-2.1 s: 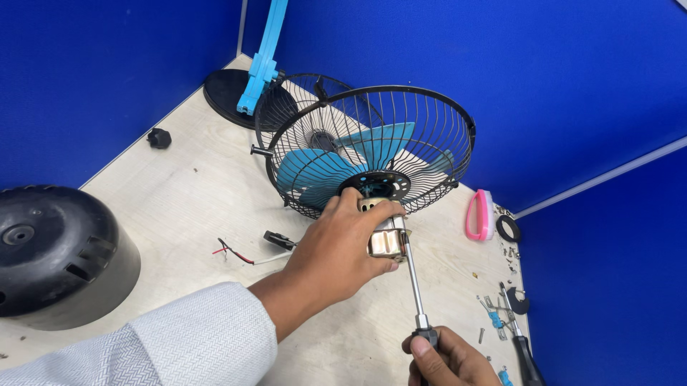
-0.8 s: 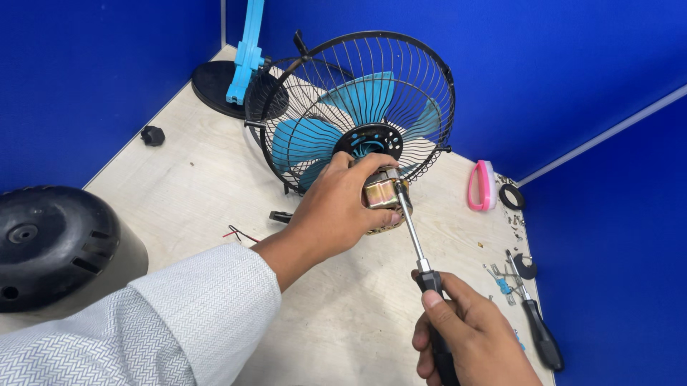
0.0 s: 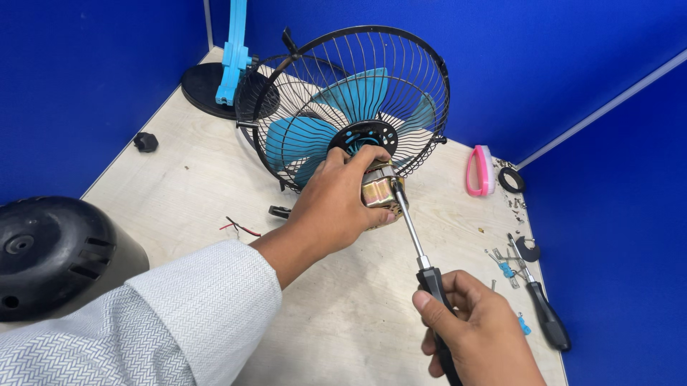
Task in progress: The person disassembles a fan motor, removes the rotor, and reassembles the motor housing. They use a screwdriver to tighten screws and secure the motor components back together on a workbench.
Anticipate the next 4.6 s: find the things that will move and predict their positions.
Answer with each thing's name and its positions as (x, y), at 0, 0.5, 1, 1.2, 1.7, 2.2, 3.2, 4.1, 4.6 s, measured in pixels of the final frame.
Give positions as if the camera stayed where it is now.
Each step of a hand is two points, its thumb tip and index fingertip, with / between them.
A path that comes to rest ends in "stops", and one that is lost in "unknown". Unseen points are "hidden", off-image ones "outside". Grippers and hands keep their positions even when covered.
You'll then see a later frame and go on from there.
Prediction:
fan motor with black wire guard and blue blades: (362, 137) (360, 140) (361, 137) (362, 134) (351, 132) (359, 135) (367, 119) (368, 121) (370, 124)
black-handled Phillips screwdriver: (428, 274) (430, 278) (435, 272) (429, 267) (445, 309) (438, 301) (484, 281) stops
left hand: (395, 221)/(387, 161) (391, 223)/(387, 166) (394, 221)/(391, 164) (392, 219)/(375, 148) (384, 216)/(354, 154) (381, 221)/(351, 156) (388, 180)/(348, 139) (396, 213)/(375, 133) (389, 207)/(364, 143)
right hand: (413, 293)/(423, 298) (428, 286)/(413, 292) (434, 260)/(427, 303) (419, 267)/(419, 303) (432, 319)/(447, 325) (429, 310)/(445, 311) (387, 198)/(382, 161) (374, 224)/(384, 149) (423, 242)/(431, 212)

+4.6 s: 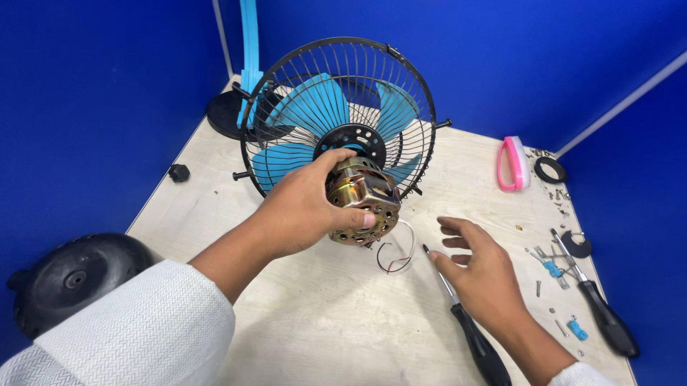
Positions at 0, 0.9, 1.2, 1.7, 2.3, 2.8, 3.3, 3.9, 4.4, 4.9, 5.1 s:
long silver screw: (538, 288) (537, 283) (495, 263) (365, 202) (362, 192) (362, 192) (359, 192) (364, 189) (365, 193) stops
left hand: (375, 226)/(350, 159) (372, 240)/(353, 163) (375, 239)/(353, 163) (376, 227)/(346, 165) (372, 236)/(348, 163) (372, 230)/(345, 165) (372, 235)/(346, 175) (376, 232)/(345, 170) (374, 235)/(344, 173) (375, 233)/(344, 180) (372, 234)/(348, 172)
right hand: (433, 255)/(441, 220) (527, 288)/(533, 280) (495, 257)/(497, 246) (370, 209)/(376, 204) (367, 213)/(369, 206) (372, 209)/(376, 201) (372, 209)/(371, 202) (371, 201)/(382, 171) (373, 205)/(380, 198) stops

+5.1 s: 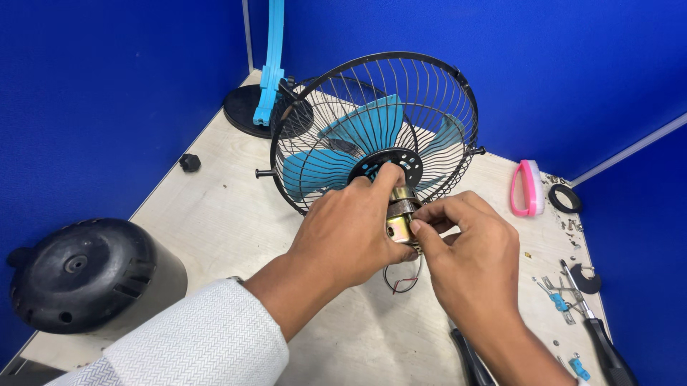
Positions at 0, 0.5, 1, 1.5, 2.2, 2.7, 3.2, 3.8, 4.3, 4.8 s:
fan motor with black wire guard and blue blades: (384, 160) (389, 163) (391, 163) (399, 171) (405, 185) (404, 177) (403, 176) (396, 173) (390, 170) (391, 169)
small metal nut: hidden hidden hidden (551, 351) (429, 213) (416, 209) (416, 211) hidden hidden hidden
left hand: (411, 257)/(391, 189) (418, 263)/(394, 195) (418, 257)/(390, 187) (418, 273)/(401, 195) (416, 280)/(405, 210) (415, 280)/(408, 207) (416, 281)/(408, 208) (415, 273)/(410, 206) (415, 266)/(406, 203) (420, 261)/(401, 206)
right hand: (417, 226)/(419, 219) (417, 224)/(425, 218) (493, 292)/(496, 282) (553, 363)/(563, 364) (438, 218)/(438, 215) (421, 212)/(422, 214) (423, 214)/(419, 216) (436, 217)/(432, 203) (416, 237)/(427, 223) (417, 233)/(425, 221)

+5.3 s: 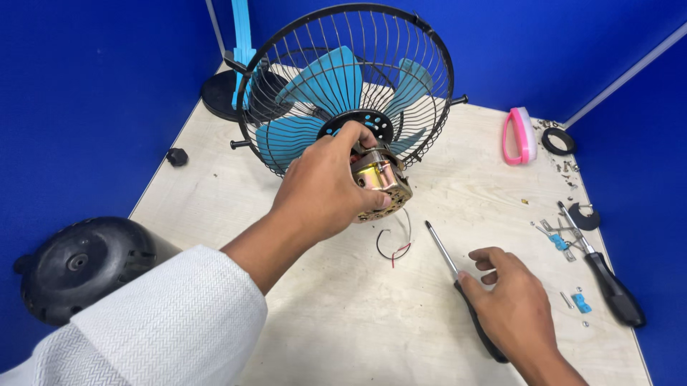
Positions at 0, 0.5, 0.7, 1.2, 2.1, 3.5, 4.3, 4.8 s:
black-handled Phillips screwdriver: (460, 285) (489, 277) (472, 263) (434, 268) (413, 278) (414, 276) (420, 273) (424, 266)
right hand: (463, 278)/(476, 260) (483, 292)/(489, 267) (473, 293)/(476, 245) (443, 300)/(441, 264) (414, 278)/(411, 288) (424, 269)/(400, 283) (414, 265)/(404, 277) (420, 259)/(414, 272)

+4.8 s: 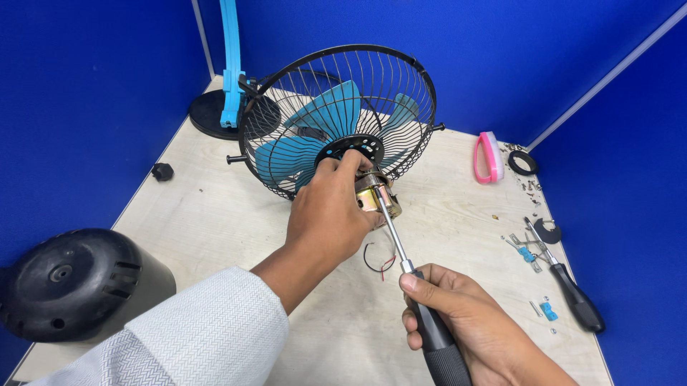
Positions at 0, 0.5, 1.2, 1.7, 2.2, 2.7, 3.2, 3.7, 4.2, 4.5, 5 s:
black-handled Phillips screwdriver: (413, 280) (392, 283) (394, 280) (392, 280) (395, 277) (396, 277) (389, 278) stops
left hand: (384, 224)/(364, 173) (372, 226)/(360, 175) (371, 218)/(356, 168) (373, 217)/(357, 168) (370, 220)/(357, 169) (373, 224)/(359, 171) (370, 218)/(359, 171) (371, 220)/(358, 171) (370, 218)/(359, 169) stops
right hand: (408, 273)/(403, 286) (396, 259)/(373, 281) (419, 251)/(375, 285) (405, 271)/(386, 302) (418, 266)/(380, 291) (413, 261)/(394, 298) (409, 265)/(373, 290) (404, 267)/(381, 295) (421, 253)/(376, 294) (413, 257)/(371, 284) (400, 261)/(379, 286)

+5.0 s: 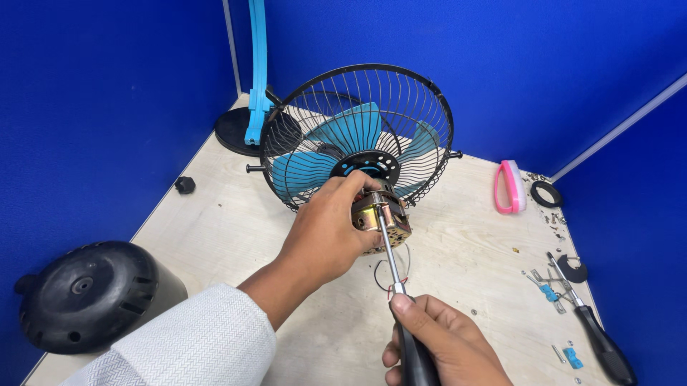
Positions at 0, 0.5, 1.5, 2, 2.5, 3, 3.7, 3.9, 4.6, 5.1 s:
right hand: (414, 289)/(392, 314) (391, 290)/(394, 315) (436, 280)/(396, 320) (412, 288)/(387, 308) (421, 285)/(381, 319) (411, 287)/(388, 318) (421, 285)/(392, 314) (421, 281)/(386, 321) (415, 290)/(387, 315) (423, 285)/(375, 309)

